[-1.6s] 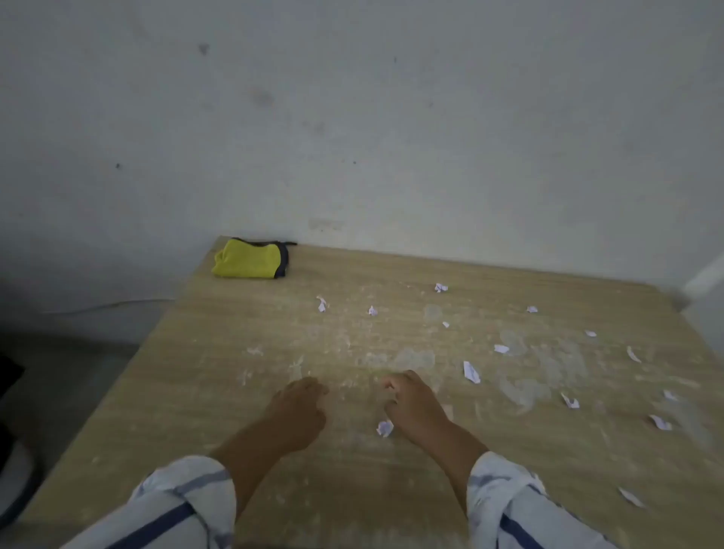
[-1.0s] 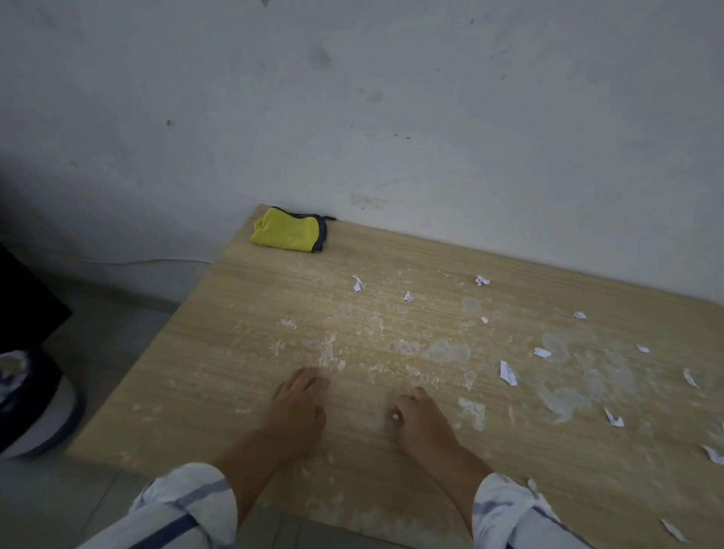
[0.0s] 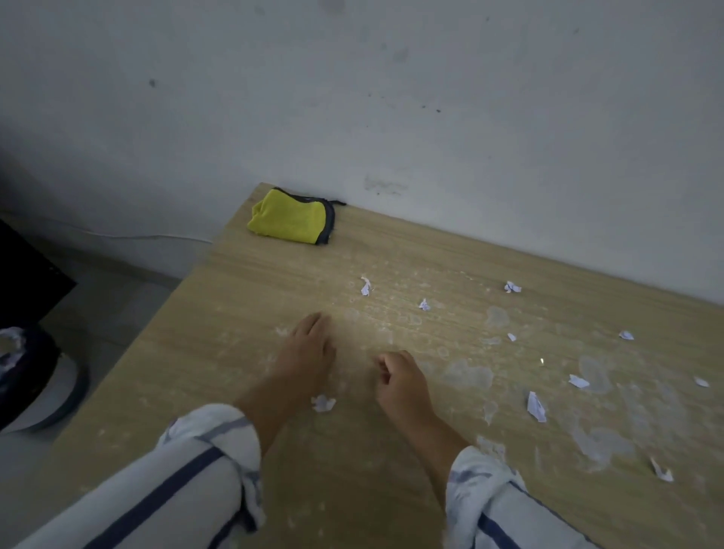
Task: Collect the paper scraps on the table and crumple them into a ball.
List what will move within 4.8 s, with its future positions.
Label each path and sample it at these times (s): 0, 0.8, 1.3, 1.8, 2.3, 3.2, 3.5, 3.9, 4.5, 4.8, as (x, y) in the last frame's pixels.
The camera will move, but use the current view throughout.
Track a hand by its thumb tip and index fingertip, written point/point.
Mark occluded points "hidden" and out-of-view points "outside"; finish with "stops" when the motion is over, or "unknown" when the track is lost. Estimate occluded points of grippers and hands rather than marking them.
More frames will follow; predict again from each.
large white paper scrap: (536, 406) (536, 406) (536, 406) (536, 406) (536, 406) hidden hidden hidden hidden (318, 379)
flat white paper scrap: (579, 381) (579, 381) (579, 381) (579, 381) (579, 381) hidden hidden hidden hidden (346, 390)
left hand: (333, 338)/(325, 316) (331, 321)/(342, 321) (324, 408)/(336, 390) (416, 494)/(413, 471) (504, 466)/(489, 422) (522, 341)/(517, 321) (514, 336)/(510, 336) (461, 361)/(463, 368) (316, 390)/(325, 395) (318, 400)/(321, 359)
right hand: (384, 375)/(375, 360) (405, 336)/(397, 338) (344, 420)/(334, 398) (471, 493)/(462, 453) outside/(542, 547) (588, 391)/(569, 375) (590, 396)/(571, 384) (496, 384)/(482, 384) (344, 387)/(336, 377) (332, 404)/(339, 369)

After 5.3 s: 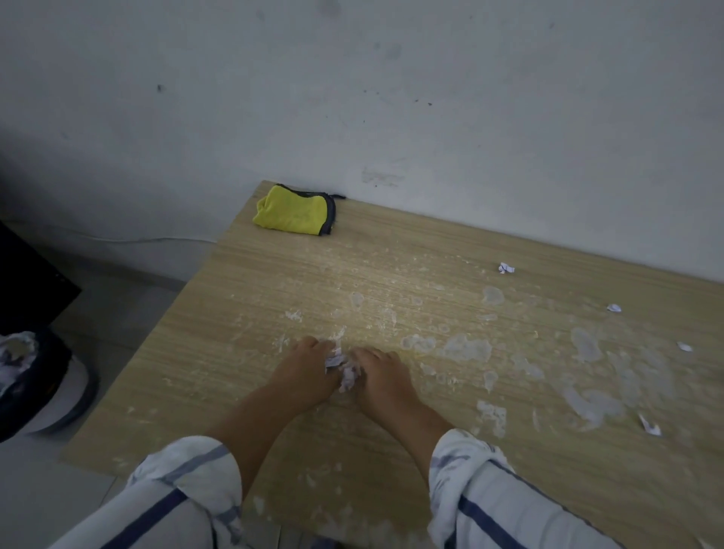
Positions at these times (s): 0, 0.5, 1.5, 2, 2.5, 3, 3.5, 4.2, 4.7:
small white paper scrap: (614, 308) (614, 308) hidden hidden hidden (376, 368) hidden hidden hidden
left hand: (339, 368)/(332, 342) (449, 369)/(445, 338) (526, 301)/(512, 276) (502, 278)/(502, 279) (502, 329)/(506, 333) (354, 344)/(359, 343) (321, 359)/(334, 344) (488, 438)/(463, 407) (621, 482)/(591, 450)
right hand: (353, 374)/(352, 346) (465, 364)/(471, 347) (600, 307)/(604, 294) (597, 339)/(588, 334) (548, 350)/(538, 351) (383, 365)/(375, 362) (351, 362)/(348, 347) (495, 448)/(493, 442) (660, 514)/(642, 501)

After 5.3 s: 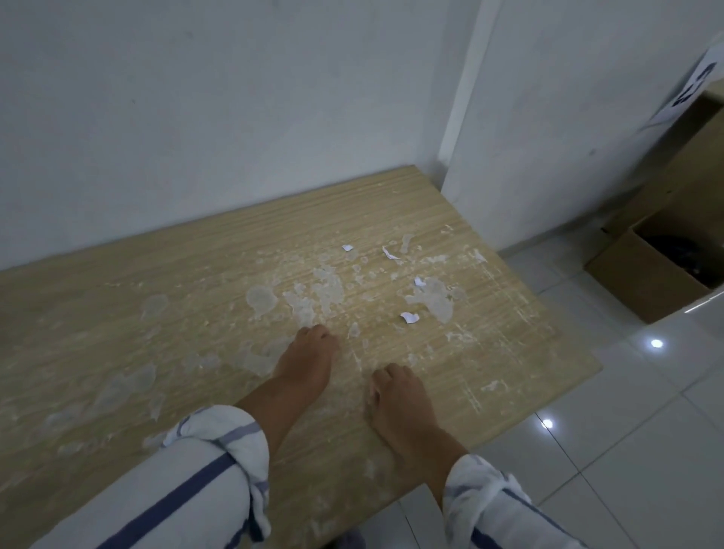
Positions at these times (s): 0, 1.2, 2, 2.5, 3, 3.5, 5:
left hand: (323, 347)/(336, 331) (57, 444)/(77, 430) outside outside (190, 448)/(190, 430) (331, 353)/(320, 336) (337, 269)/(342, 264)
right hand: (378, 395)/(379, 404) (100, 426)/(96, 434) outside outside/(12, 464) (191, 418)/(217, 385) (343, 348)/(350, 345) (379, 263)/(374, 262)

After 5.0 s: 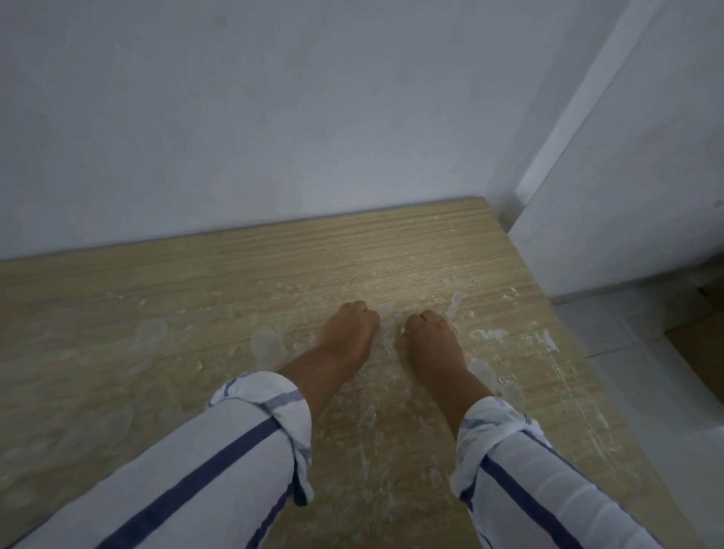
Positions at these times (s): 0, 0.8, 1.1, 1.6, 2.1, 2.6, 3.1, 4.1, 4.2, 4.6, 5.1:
left hand: (364, 327)/(372, 320) outside outside outside outside outside outside outside outside outside outside
right hand: (417, 330)/(411, 325) (7, 479)/(1, 475) outside outside (2, 514)/(18, 484) (13, 498)/(51, 446) (14, 490)/(32, 454) (9, 478)/(18, 460) (9, 483)/(18, 462) (8, 486)/(22, 458) outside

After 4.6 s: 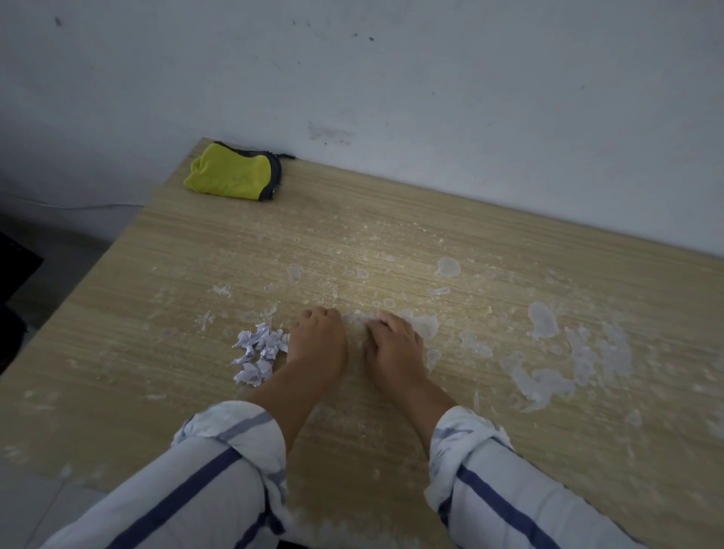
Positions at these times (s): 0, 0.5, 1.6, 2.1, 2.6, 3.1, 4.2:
pale translucent scrap: hidden (360, 323) (274, 332) (281, 334) (288, 336) (296, 337) (296, 337)
left hand: (330, 327)/(330, 319) (349, 319)/(352, 318) (258, 361)/(255, 333) (257, 356)/(256, 318) (281, 324)/(279, 312) (278, 329)/(284, 324) (392, 386)/(382, 338)
right hand: (367, 336)/(366, 320) (356, 329)/(345, 324) (278, 335)/(267, 342) (275, 337)/(277, 338) (293, 336)/(279, 342) (311, 326)/(303, 323) (440, 387)/(442, 373)

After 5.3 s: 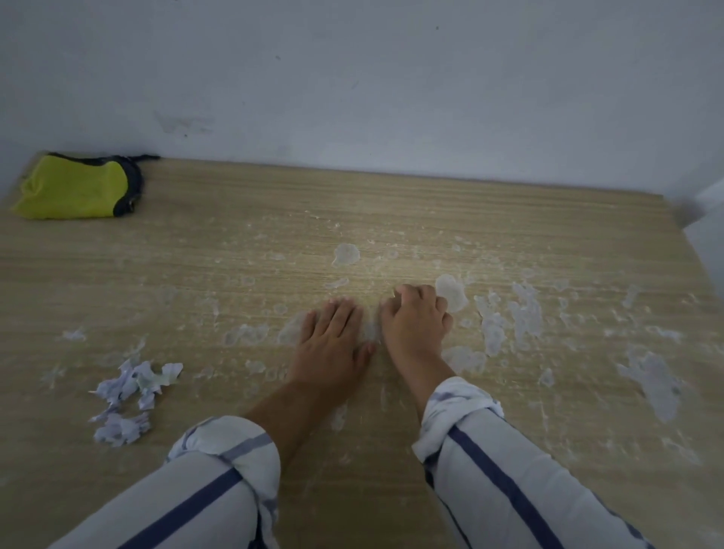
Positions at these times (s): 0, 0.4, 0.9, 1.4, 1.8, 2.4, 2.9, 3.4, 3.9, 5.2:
left hand: (371, 340)/(356, 301) (371, 340)/(357, 300) (333, 311)/(339, 314) (162, 352)/(162, 352) (116, 378)/(118, 393) (132, 365)/(132, 365) (167, 374)/(181, 356) (286, 431)/(284, 391) (317, 442)/(331, 392) (380, 419)/(370, 414)
right hand: (390, 298)/(399, 287) (394, 299)/(385, 301) (344, 307)/(341, 313) (175, 341)/(187, 350) (156, 364)/(155, 372) (169, 362)/(191, 354) (230, 385)/(235, 375) (359, 413)/(368, 394) (390, 441)/(392, 414) (398, 433)/(397, 413)

